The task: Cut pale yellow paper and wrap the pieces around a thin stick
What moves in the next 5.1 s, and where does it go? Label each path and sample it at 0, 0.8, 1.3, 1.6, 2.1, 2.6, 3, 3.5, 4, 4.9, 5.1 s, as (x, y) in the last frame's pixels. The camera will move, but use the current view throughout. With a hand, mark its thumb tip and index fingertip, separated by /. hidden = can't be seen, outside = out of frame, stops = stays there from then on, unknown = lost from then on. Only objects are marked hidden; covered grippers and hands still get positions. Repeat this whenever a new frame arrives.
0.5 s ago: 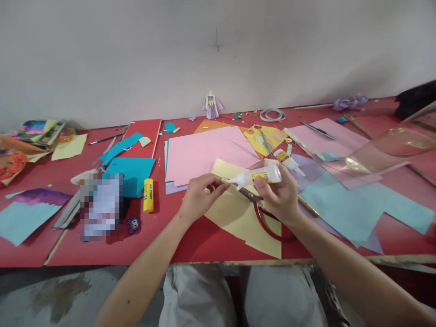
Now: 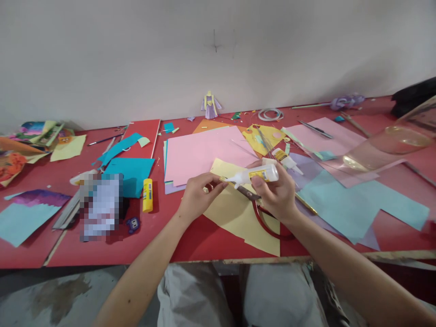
left hand: (228, 183)/(223, 187) (225, 180)/(222, 184) (224, 180)/(221, 183) (224, 180)/(221, 184) (224, 180)/(220, 184) (223, 179)/(219, 184) (225, 180)/(221, 184) (225, 181)/(222, 185) (221, 177)/(218, 183) (228, 186)/(225, 188) (230, 187)/(225, 190)

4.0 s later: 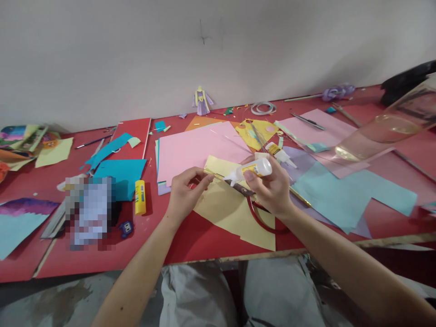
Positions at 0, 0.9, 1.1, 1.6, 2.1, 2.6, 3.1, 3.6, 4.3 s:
white glue bottle with yellow label: (250, 170) (248, 175) (248, 172) (235, 159) (228, 158) stops
thin stick wrapped in pale yellow paper: (214, 175) (219, 183) (220, 183) (214, 176) stops
left hand: (213, 175)/(211, 181) (221, 183)/(218, 186) (223, 184)/(218, 187) (216, 176)/(212, 181) (218, 177)/(214, 182) (218, 176)/(215, 182) (218, 176)/(216, 175) (218, 178)/(215, 180) (216, 175)/(218, 180)
right hand: (243, 171)/(244, 167) (241, 179)/(242, 169) (244, 178)/(244, 164) (244, 158)/(240, 155) (223, 185)/(224, 178) (227, 182)/(225, 182) (229, 178)/(224, 180) (227, 178)/(225, 182) (225, 178)/(224, 180)

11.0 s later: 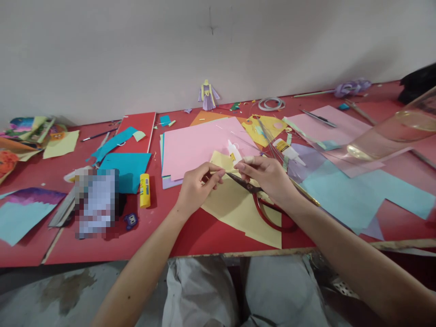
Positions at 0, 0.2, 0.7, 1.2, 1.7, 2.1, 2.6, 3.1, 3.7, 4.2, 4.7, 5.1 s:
thin stick wrapped in pale yellow paper: (228, 170) (228, 170) (228, 172) (227, 173) (228, 171) (231, 172) (233, 178) (232, 176) (231, 160) (231, 163) stops
narrow pale yellow paper strip: hidden hidden hidden hidden hidden (184, 191) (184, 191) (184, 191) (184, 191) (184, 191) (184, 191) (203, 176)
left hand: (225, 172)/(223, 175) (225, 171)/(222, 175) (226, 170)/(221, 180) (224, 168)/(221, 179) (223, 168)/(222, 179) (235, 183)/(231, 183) (239, 194)/(226, 191) (236, 187)/(221, 192) (212, 172)/(214, 174) (197, 167)/(198, 173) (201, 170)/(200, 169) (200, 175)/(201, 177)
right hand: (235, 165)/(237, 172) (234, 165)/(235, 170) (234, 169)/(237, 170) (230, 175)/(229, 172) (234, 171)/(232, 166) (240, 163)/(239, 163) (234, 170)/(230, 166) (236, 168)/(235, 162) (242, 158)/(240, 160) (241, 159)/(240, 164) stops

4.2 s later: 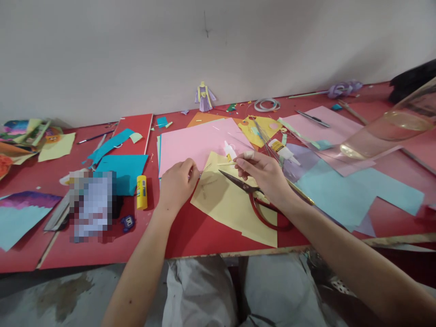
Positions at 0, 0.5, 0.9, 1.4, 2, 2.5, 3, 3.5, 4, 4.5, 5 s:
narrow pale yellow paper strip: (180, 192) (180, 192) (200, 177) (200, 179) (201, 179) (201, 177) (204, 178) (204, 179) (204, 180) (205, 180) (207, 177)
left hand: (193, 168)/(195, 174) (198, 171)/(197, 170) (197, 176)/(197, 178) (199, 180)/(197, 181) (207, 188)/(209, 174) (204, 182)/(202, 176) (207, 171)/(207, 173) (206, 172)/(207, 173) (206, 172)/(207, 173) (207, 173)/(208, 174) (209, 177)/(210, 179)
right hand: (236, 160)/(236, 165) (234, 161)/(235, 166) (236, 159)/(236, 164) (236, 160)/(235, 165) (235, 160)/(235, 165) (236, 160)/(236, 164) (243, 155)/(241, 156) (242, 156)/(244, 160) (243, 155)/(243, 160) stops

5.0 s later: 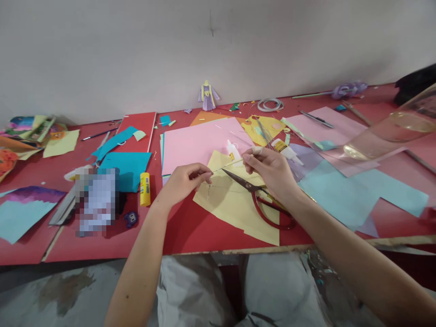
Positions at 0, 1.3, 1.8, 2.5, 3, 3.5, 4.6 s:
thin stick wrapped in pale yellow paper: (233, 163) (227, 169) (227, 170) (229, 170) (231, 161) (228, 165) (229, 168)
narrow pale yellow paper strip: (211, 174) (214, 174) (215, 174) (213, 177) (200, 167) (193, 170) (196, 179)
left hand: (213, 175)/(213, 177) (215, 176)/(215, 176) (220, 175)/(220, 177) (219, 180)/(222, 175) (220, 172)/(218, 164) (218, 165)/(219, 170) (221, 172)/(225, 176)
right hand: (243, 155)/(244, 160) (234, 166)/(231, 169) (233, 167)/(234, 175) (234, 168)/(238, 174) (241, 158)/(244, 167) (234, 163)/(235, 173) (238, 170)/(238, 175)

